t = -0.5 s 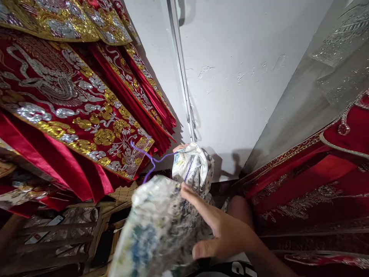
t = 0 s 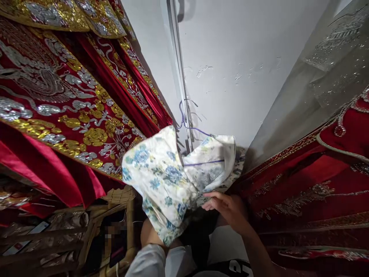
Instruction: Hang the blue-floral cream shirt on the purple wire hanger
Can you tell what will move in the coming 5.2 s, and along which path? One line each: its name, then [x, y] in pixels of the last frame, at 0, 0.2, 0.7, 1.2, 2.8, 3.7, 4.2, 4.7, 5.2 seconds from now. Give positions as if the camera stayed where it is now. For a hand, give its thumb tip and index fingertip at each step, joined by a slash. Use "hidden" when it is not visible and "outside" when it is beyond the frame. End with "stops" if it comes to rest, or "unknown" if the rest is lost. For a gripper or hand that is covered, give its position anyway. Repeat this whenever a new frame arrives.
blue-floral cream shirt: [177, 186] [180, 178] [179, 171] [196, 162] [186, 174] [198, 198] [186, 185] [195, 175] [194, 178]
purple wire hanger: [173, 145] [177, 140] [182, 132] [187, 133] [172, 137] stops
right hand: [210, 199]/[202, 197] [203, 191]/[204, 197] [193, 192]/[197, 202] [200, 185]/[202, 192] [200, 183]/[204, 192] [196, 185]/[183, 176] [202, 145]/[198, 141] [216, 156]/[214, 157] [211, 157]/[212, 160]

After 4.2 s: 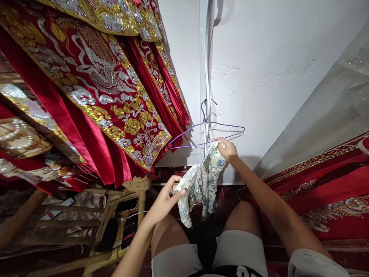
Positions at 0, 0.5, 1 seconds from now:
blue-floral cream shirt: [202, 182] [212, 173] [211, 175]
left hand: [185, 189]/[185, 186] [184, 158]/[183, 161] [179, 144]/[177, 148]
right hand: [219, 145]/[215, 141] [234, 157]/[232, 158] [229, 157]/[229, 161]

